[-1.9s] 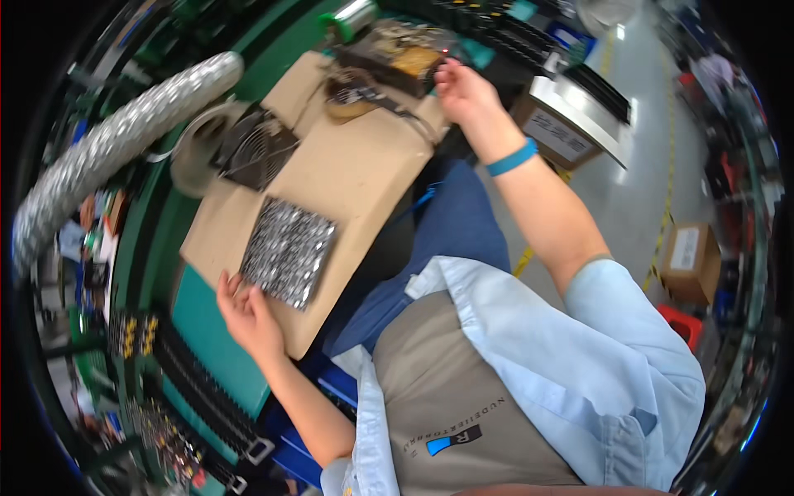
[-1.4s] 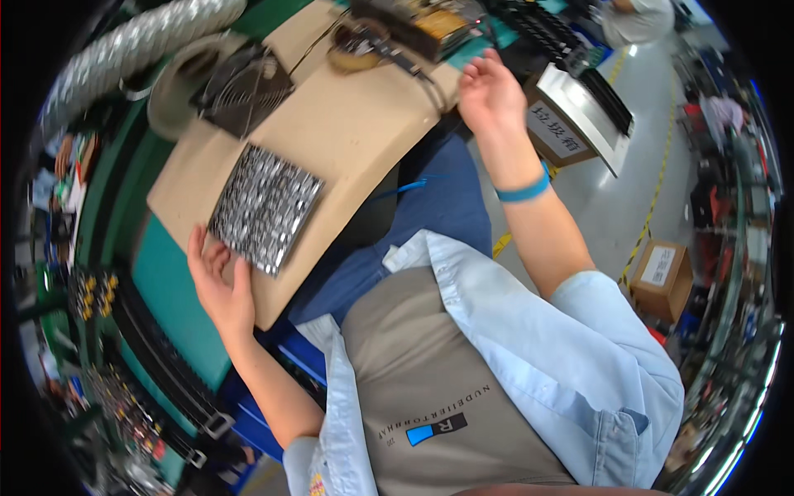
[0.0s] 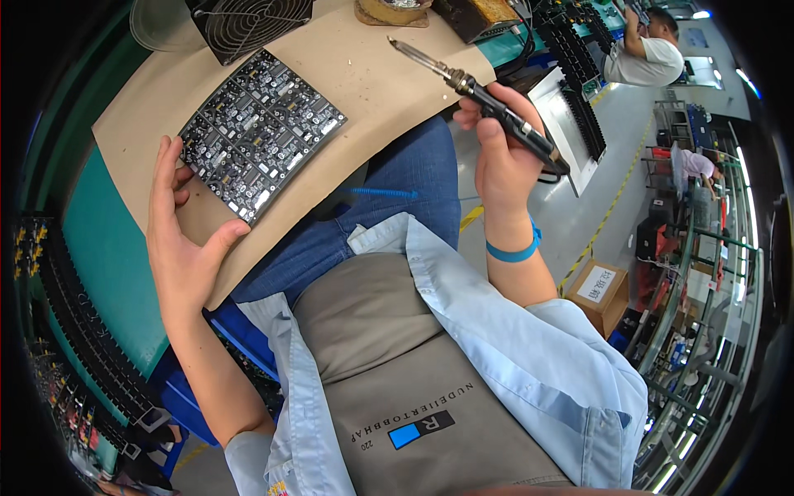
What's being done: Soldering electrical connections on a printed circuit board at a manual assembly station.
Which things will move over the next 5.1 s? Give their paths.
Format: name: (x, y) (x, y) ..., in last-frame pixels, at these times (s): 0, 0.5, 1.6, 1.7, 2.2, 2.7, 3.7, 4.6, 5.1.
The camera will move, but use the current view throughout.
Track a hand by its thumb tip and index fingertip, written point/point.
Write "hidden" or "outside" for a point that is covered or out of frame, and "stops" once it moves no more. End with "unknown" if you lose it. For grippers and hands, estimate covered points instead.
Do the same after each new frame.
black soldering iron with solder feed tube: (494, 108) (447, 171) (411, 172) (410, 172) (410, 173) (412, 164) (418, 141) (386, 215) (376, 215)
left hand: (252, 220)/(173, 138) (245, 216)/(178, 143) (224, 211)/(179, 148) (224, 212)/(179, 148) unknown
right hand: (479, 121)/(492, 86) (433, 205)/(446, 145) (413, 209)/(413, 152) (413, 210)/(413, 154) (413, 209)/(412, 152) (417, 204)/(426, 142) (454, 175)/(456, 110) (396, 241)/(389, 191) unknown

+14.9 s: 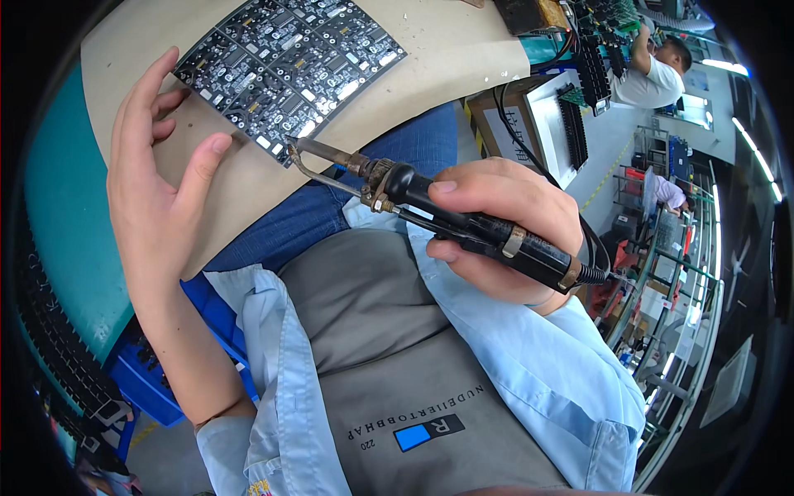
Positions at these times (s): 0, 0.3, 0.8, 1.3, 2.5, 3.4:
black soldering iron with solder feed tube: (447, 216) (431, 223) (433, 220) (432, 220) (439, 206) (435, 214)
left hand: (220, 133)/(181, 56) (214, 129)/(180, 54) (193, 124)/(175, 56) (190, 124)/(174, 55) (203, 124)/(183, 54) (202, 123)/(180, 55)
right hand: (427, 244)/(433, 190) (413, 250)/(418, 197) (415, 246)/(419, 195) (414, 249)/(416, 196) (420, 242)/(427, 185) (422, 248)/(427, 193)

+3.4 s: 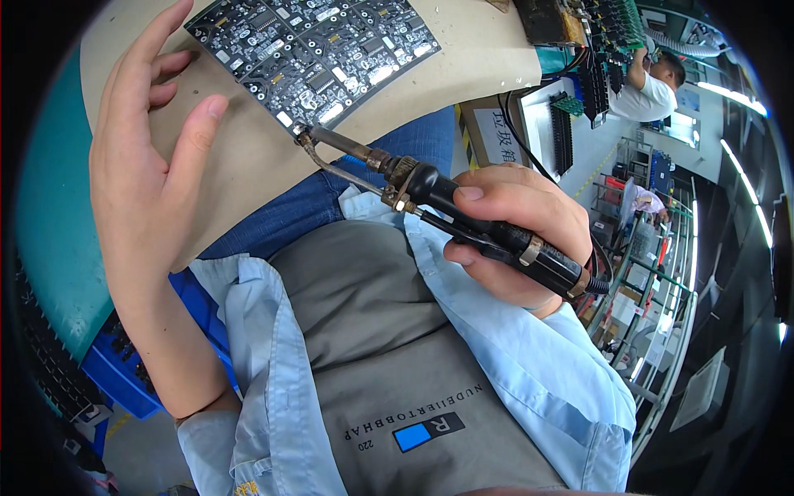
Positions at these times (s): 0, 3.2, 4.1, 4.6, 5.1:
black soldering iron with solder feed tube: (459, 216) (460, 215) (458, 216) (476, 211) (483, 197)
right hand: (437, 248)/(458, 195) (435, 247)/(457, 193) (434, 248)/(456, 193) (446, 252)/(475, 191) (453, 241)/(491, 175)

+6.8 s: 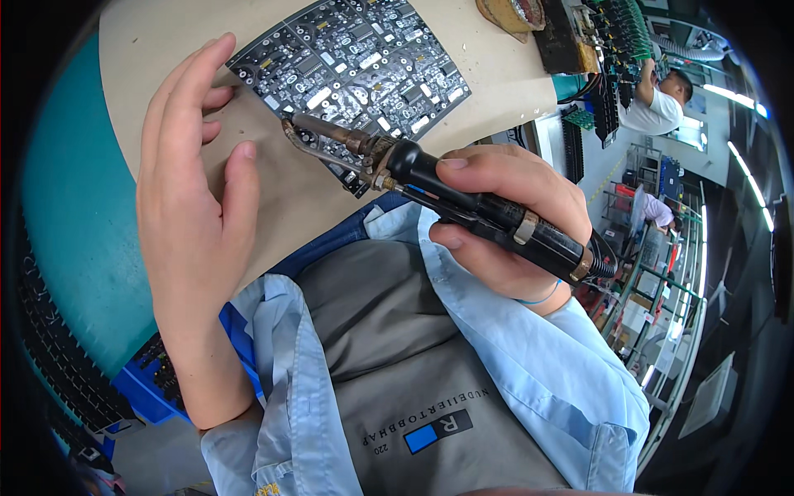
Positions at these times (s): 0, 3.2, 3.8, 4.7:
right hand: (428, 227)/(442, 167) (440, 237)/(467, 175) (438, 239)/(463, 175) (437, 238)/(460, 174)

